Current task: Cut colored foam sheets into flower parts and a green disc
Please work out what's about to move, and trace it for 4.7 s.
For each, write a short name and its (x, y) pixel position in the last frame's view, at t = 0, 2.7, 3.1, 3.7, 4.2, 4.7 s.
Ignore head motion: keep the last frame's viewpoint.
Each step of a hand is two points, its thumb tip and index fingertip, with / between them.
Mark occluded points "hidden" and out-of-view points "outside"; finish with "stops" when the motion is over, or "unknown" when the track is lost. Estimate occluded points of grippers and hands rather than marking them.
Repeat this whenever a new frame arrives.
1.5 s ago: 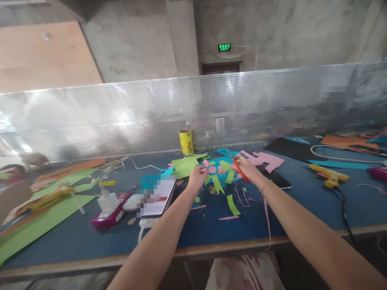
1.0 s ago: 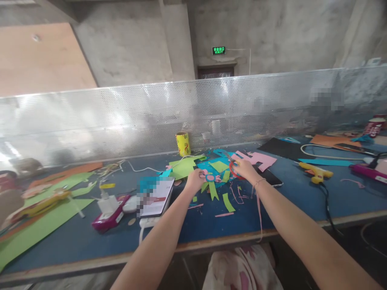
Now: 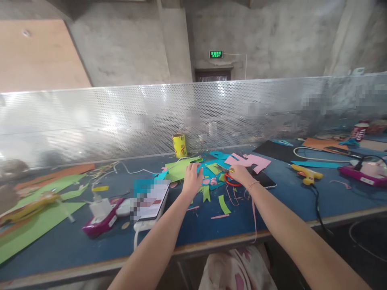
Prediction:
pink and blue foam flower with green tail: (207, 182) (207, 182) (208, 182) (206, 179) (205, 174) (205, 173)
red and yellow scissors: (232, 179) (224, 183) stops
left hand: (201, 169)/(202, 166) (202, 177)/(205, 175) (207, 182)/(199, 177) (204, 185)/(199, 172) (205, 174)/(202, 172) (205, 174)/(203, 172)

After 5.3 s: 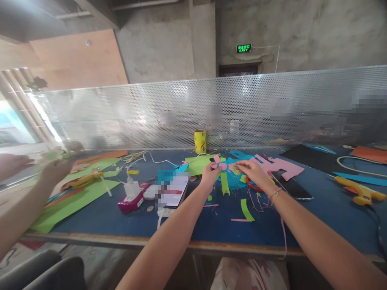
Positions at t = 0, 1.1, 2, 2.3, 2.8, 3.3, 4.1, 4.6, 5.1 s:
right hand: (237, 166)/(234, 165) (237, 169)/(234, 168) (238, 171)/(236, 171) (239, 171)/(238, 172) (237, 170)/(239, 173) (237, 171)/(235, 170) (237, 168)/(238, 170) (235, 173)/(236, 174) (236, 172)/(237, 174)

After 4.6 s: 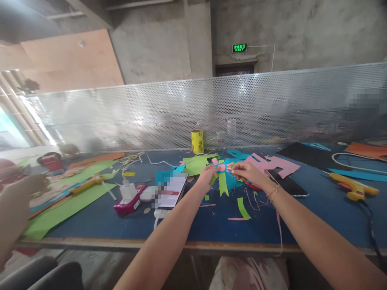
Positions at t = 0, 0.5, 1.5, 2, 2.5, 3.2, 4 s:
right hand: (231, 172)/(232, 173) (232, 171)/(233, 174) (234, 164)/(239, 171) (235, 166)/(234, 166) (234, 167)/(235, 169) (233, 167)/(233, 168) (233, 164)/(232, 166)

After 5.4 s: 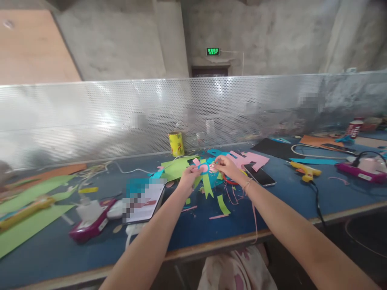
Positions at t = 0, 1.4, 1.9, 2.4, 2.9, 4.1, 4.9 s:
pink and blue foam flower with green tail: (204, 169) (206, 167) (205, 175) (206, 180) (208, 181) (208, 178) (206, 181)
left hand: (206, 168)/(201, 170) (205, 169)/(203, 170) (201, 177)/(197, 169) (205, 187)/(207, 183) (209, 186)/(209, 183) (209, 174)/(209, 179) (202, 184)/(201, 179)
right hand: (212, 166)/(216, 165) (213, 166)/(212, 167) (220, 174)/(216, 170) (217, 186)/(216, 177) (220, 177)/(216, 174) (210, 175)/(209, 173) (224, 202)/(218, 197)

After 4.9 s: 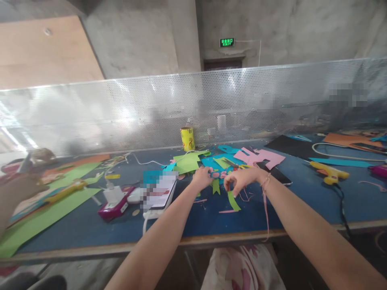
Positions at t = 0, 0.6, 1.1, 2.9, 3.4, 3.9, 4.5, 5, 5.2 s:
pink and blue foam flower with green tail: (216, 176) (217, 175) (218, 174) hidden (261, 156) stops
curved green foam strip: (233, 201) (221, 187) (224, 187) hidden hidden hidden hidden hidden hidden
left hand: (212, 179)/(211, 174) (211, 178)/(211, 168) (213, 174)/(212, 166) (210, 169)/(208, 162) (213, 177)/(216, 173) (215, 178)/(216, 176) (216, 180)/(217, 175) (218, 177)/(220, 170) (221, 175)/(221, 171)
right hand: (234, 197)/(228, 192) (232, 169)/(227, 169) (230, 170)/(224, 165) unknown

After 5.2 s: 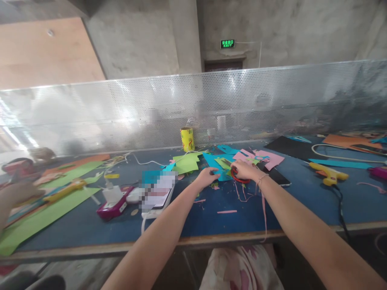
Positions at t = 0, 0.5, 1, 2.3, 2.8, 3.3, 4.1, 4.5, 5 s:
red and yellow scissors: (240, 174) (238, 163) (239, 165) (257, 168) stops
large blue foam sheet: (219, 167) (220, 163) (214, 162) (213, 155) (221, 147) (220, 152) (211, 160) (209, 156) (209, 156)
small green foam rectangle: (223, 163) (224, 160) (221, 158) (216, 157) (228, 155) (227, 156) (226, 159) (221, 164) (222, 168)
left hand: (220, 176)/(220, 171) (219, 172)/(219, 169) (211, 167)/(209, 162) (203, 170)/(205, 157) (206, 165)/(210, 151) (206, 164)/(210, 150) (208, 166)/(203, 158) (213, 168)/(213, 167) (213, 169)/(213, 171)
right hand: (238, 175)/(232, 171) (239, 164)/(234, 160) (241, 165)/(237, 161) (227, 164)/(226, 160) unknown

